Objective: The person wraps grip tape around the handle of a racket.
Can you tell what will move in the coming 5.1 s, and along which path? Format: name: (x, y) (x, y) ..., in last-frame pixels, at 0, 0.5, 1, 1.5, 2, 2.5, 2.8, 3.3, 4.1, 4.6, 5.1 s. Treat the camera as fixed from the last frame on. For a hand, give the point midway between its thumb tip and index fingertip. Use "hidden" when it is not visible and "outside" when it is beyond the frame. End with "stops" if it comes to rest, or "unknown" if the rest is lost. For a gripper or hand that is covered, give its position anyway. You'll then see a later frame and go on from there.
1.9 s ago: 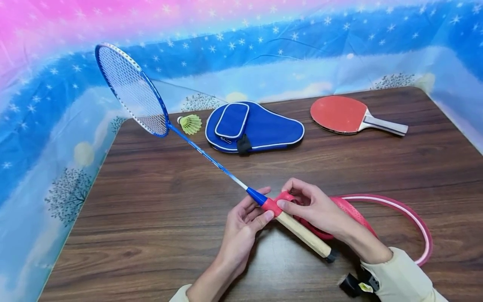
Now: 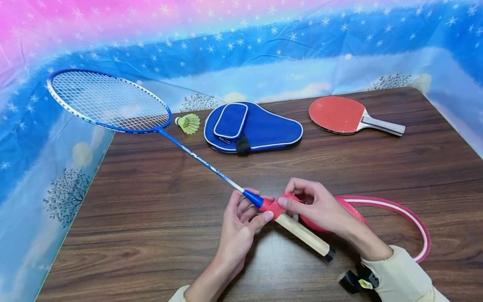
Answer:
blue and white badminton racket: (187, 151) (181, 156) (182, 150) (184, 150) (192, 152) (191, 150) (186, 149) (183, 153) (190, 150) (194, 143) (196, 147)
left hand: (260, 200) (259, 200) (260, 199) (258, 194) (262, 196) (260, 197) (259, 198) (259, 199) (256, 191) (265, 196) (263, 199)
right hand: (276, 199) (273, 198) (273, 197) (270, 196) (271, 201) (279, 206) (280, 200) (278, 200) (273, 199) (273, 202) (276, 211)

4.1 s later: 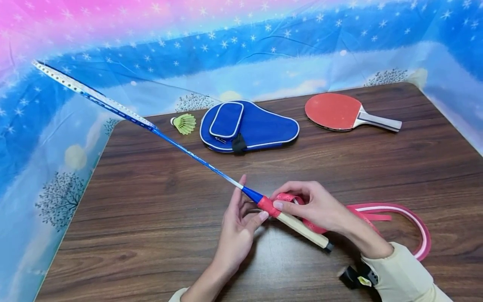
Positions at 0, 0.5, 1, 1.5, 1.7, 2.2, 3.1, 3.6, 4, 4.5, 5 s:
blue and white badminton racket: (183, 149) (188, 143) (190, 147) (184, 148) (181, 152) (184, 151) (189, 145) (180, 148) (175, 155) (179, 152) (185, 146)
red grip tape: (355, 211) (354, 210) (352, 210) (351, 208) (351, 208) (352, 210) (325, 237) stops
left hand: (252, 190) (261, 195) (259, 198) (257, 201) (257, 202) (258, 201) (262, 204) (259, 204) (259, 204) (257, 195) (254, 196)
right hand: (269, 199) (269, 201) (273, 210) (276, 203) (275, 202) (274, 202) (273, 208) (281, 201) stops

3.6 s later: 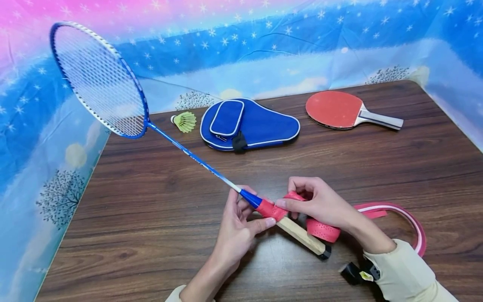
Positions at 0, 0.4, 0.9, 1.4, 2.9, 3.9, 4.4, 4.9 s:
red grip tape: (326, 232) (326, 235) (326, 236) (326, 236) (330, 248) (329, 250) (331, 243) (334, 249)
left hand: (259, 203) (260, 203) (257, 194) (255, 195) (254, 194) stops

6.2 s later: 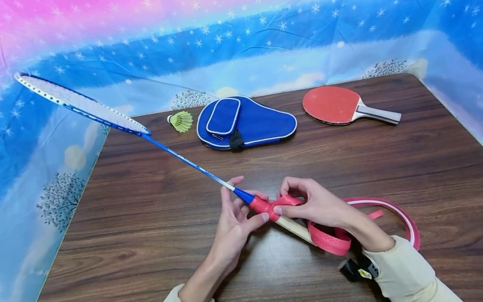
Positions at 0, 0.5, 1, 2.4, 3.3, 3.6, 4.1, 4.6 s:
blue and white badminton racket: (174, 154) (178, 150) (183, 147) (178, 150) (187, 143) (191, 139) (180, 142) (173, 146)
red grip tape: (332, 244) (335, 240) (332, 252) (333, 251) (335, 253) (336, 255) (338, 252) (338, 239)
left hand: (250, 192) (249, 193) (253, 194) (249, 195) (253, 197) (258, 198) (255, 197) (250, 193)

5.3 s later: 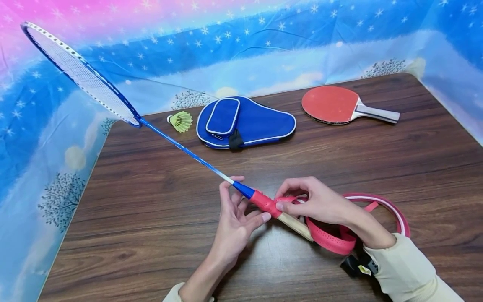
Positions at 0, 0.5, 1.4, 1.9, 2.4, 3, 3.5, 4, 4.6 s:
blue and white badminton racket: (171, 141) (180, 137) (176, 141) (173, 140) (178, 137) (182, 133) (177, 129) (180, 134) (176, 125)
red grip tape: (335, 243) (331, 253) (330, 251) (330, 249) (331, 250) (331, 257) (330, 256) (333, 258) (333, 261)

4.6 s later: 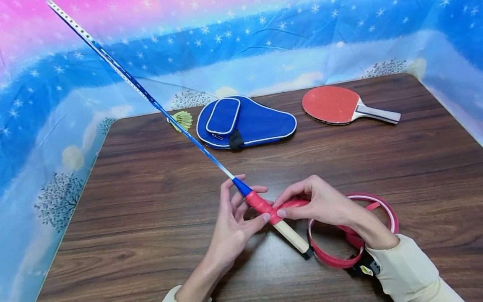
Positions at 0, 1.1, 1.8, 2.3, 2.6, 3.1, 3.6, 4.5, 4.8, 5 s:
blue and white badminton racket: (176, 124) (181, 129) (175, 135) (179, 127) (187, 125) (174, 130) (158, 131) (159, 121) (156, 124) (161, 127)

